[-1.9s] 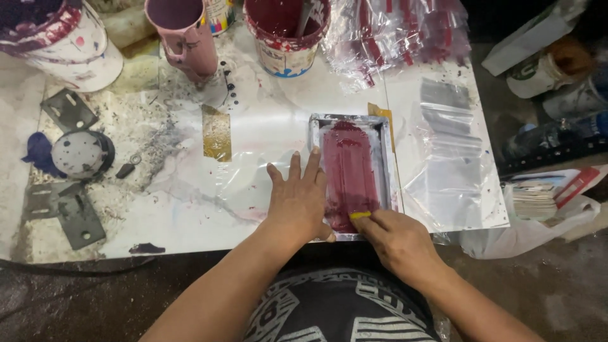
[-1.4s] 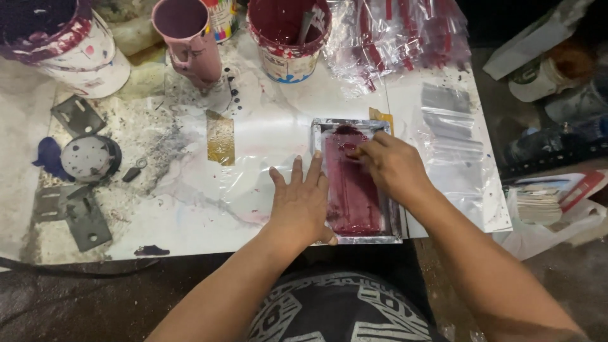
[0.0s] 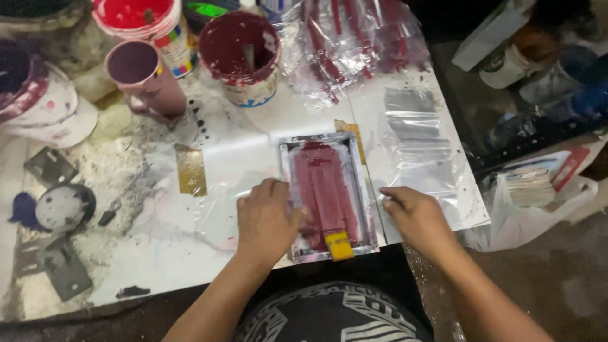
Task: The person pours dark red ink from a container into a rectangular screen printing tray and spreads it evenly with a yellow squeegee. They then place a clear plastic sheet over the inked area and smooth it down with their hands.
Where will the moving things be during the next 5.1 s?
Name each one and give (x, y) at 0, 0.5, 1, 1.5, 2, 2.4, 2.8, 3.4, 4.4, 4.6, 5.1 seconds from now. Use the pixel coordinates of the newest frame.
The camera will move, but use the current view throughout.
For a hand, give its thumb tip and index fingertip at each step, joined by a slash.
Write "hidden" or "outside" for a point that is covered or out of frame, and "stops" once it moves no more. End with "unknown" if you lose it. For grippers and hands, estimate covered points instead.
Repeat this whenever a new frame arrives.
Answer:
metal screen printing frame with red ink: (327, 197) (325, 197) (327, 196) (328, 196) (315, 189) (249, 207) (269, 203) (281, 204) stops
left hand: (306, 212)/(287, 191) (291, 201)/(283, 203) (298, 201)/(283, 203) (291, 201)/(283, 206) (275, 195)/(265, 200) (214, 221)/(202, 222) (230, 217)/(222, 218) (239, 211)/(234, 216) (236, 213)/(229, 223) (238, 214)/(230, 216) (240, 214)/(233, 216)
right hand: (386, 205)/(380, 192) (369, 184)/(373, 188) (373, 182)/(376, 186) (377, 181)/(377, 185) (374, 185)/(377, 186) (378, 192)/(374, 183) (375, 207)/(364, 197) (336, 255)/(330, 240) (351, 242)/(349, 224) (368, 222)/(363, 210) (370, 224)/(365, 212)

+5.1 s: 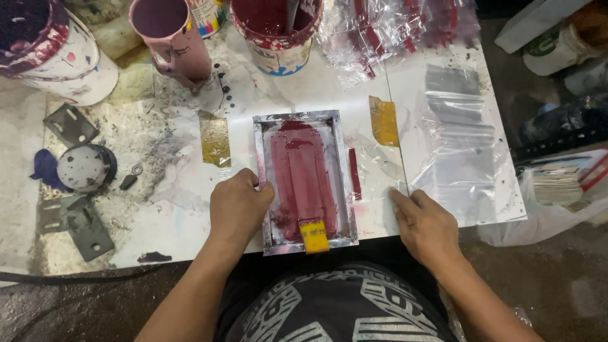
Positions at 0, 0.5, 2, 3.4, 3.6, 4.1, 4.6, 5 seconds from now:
right hand: (399, 209)/(394, 196) (403, 205)/(398, 197) (402, 143)/(402, 139) (406, 204)/(396, 195) (408, 202)/(397, 193) (365, 241)/(361, 220) (365, 243)/(360, 219) (361, 240)/(357, 215)

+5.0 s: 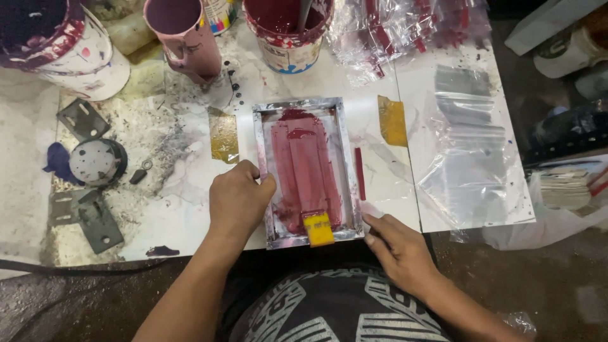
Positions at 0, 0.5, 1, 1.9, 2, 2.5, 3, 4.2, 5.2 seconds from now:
left hand: (265, 179)/(258, 183) (271, 182)/(265, 187) (274, 179)/(267, 181) (277, 182)/(270, 188) (276, 182)/(270, 189) (277, 183)/(270, 191) (274, 183)/(268, 189) (280, 182)/(269, 187) (304, 236)/(281, 187)
right hand: (368, 239)/(364, 213) (376, 245)/(369, 225) (376, 244)/(371, 220) (374, 245)/(368, 222) (375, 245)/(369, 222) (374, 245)/(369, 223) (373, 246)/(368, 223) (370, 246)/(363, 225) (326, 250)/(322, 227)

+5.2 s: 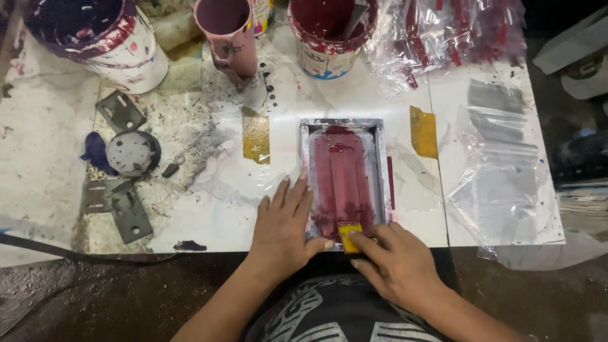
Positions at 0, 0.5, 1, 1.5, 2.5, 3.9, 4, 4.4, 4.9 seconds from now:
yellow squeegee: (351, 237) (344, 226) (342, 139) (342, 166) (352, 225) (350, 236) (355, 236) (343, 151) (342, 149)
right hand: (354, 258)/(353, 234) (354, 226)/(347, 221) (350, 143)/(350, 138) (345, 169)/(344, 165) (363, 225)/(364, 224) (351, 237)/(361, 240) (356, 236)/(366, 237) (345, 154)/(350, 152) (344, 151)/(347, 149)

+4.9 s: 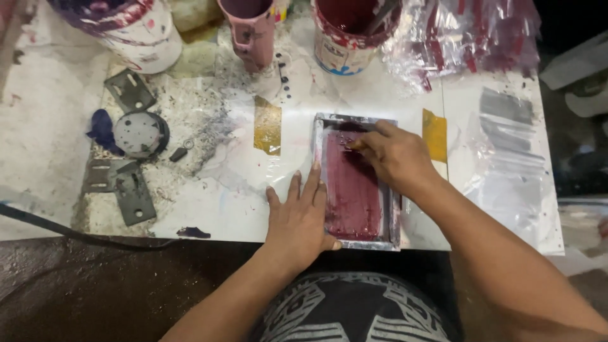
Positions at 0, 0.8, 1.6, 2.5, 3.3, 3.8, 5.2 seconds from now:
yellow squeegee: (356, 145) (366, 153) (360, 217) (351, 147) (365, 160) (355, 147) (352, 184)
right hand: (358, 147)/(361, 145) (370, 160)/(371, 153) (364, 218)/(365, 217) (355, 147)/(358, 146) (368, 164)/(369, 158) (359, 151)/(359, 144) (356, 187)/(356, 186)

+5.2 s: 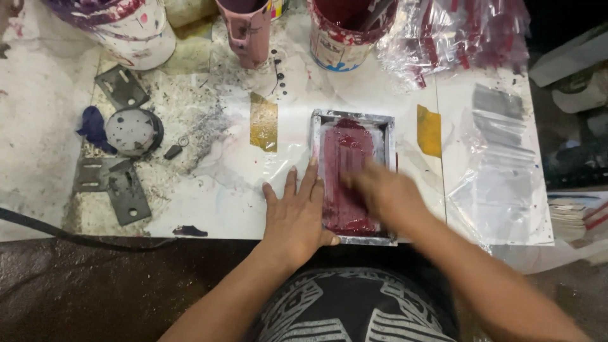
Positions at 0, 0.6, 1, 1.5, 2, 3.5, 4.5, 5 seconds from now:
yellow squeegee: (349, 180) (355, 152) (347, 199) (363, 220) (347, 146) (350, 235) stops
left hand: (337, 240)/(319, 182) (337, 241)/(319, 183) (337, 240)/(319, 182) (337, 240)/(320, 183) (335, 239)/(320, 183) (339, 241)/(320, 181) (328, 180)/(302, 180) (319, 180)/(305, 180)
right hand: (353, 183)/(353, 182) (361, 154)/(362, 148) (361, 209)/(356, 202) (360, 223)/(361, 220) (352, 149)/(354, 150) (357, 239)/(353, 237) (444, 203)/(438, 190) (440, 209)/(431, 197)

